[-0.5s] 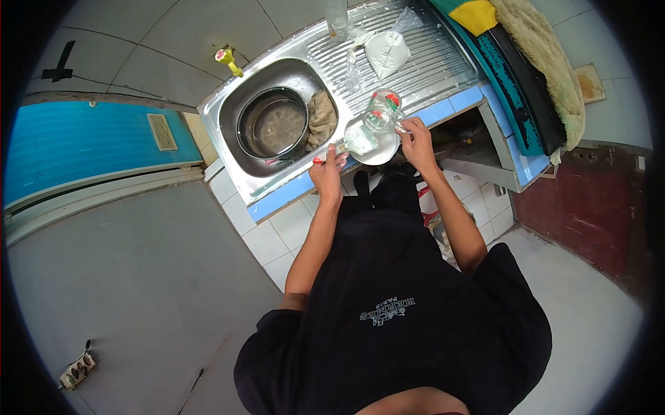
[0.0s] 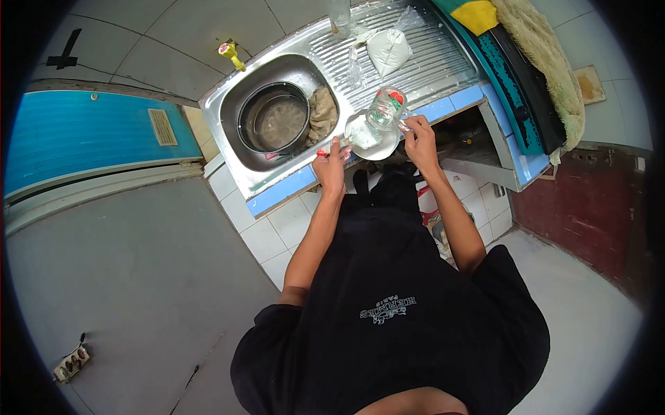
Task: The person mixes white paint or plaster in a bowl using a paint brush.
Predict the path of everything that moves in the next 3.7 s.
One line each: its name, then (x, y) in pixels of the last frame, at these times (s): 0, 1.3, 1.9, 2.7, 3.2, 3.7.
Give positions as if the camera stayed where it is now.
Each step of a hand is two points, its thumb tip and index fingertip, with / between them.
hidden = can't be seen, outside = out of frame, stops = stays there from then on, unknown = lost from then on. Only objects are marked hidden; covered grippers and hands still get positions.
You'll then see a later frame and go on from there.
red-handled paint brush: (344, 146) (351, 147) (351, 140) (363, 131) (392, 142) (384, 134)
clear glass mug with red and green print: (387, 108) (326, 43) (334, 45) (343, 45) stops
left hand: (336, 139)/(340, 141) (350, 145)/(347, 148) (354, 140)/(349, 139) (367, 139)/(362, 132) (385, 147)/(389, 140) (380, 135)/(386, 129)
right hand: (406, 128)/(404, 122) (335, 54)/(337, 58) (343, 61)/(349, 60) (388, 150)/(399, 141) stops

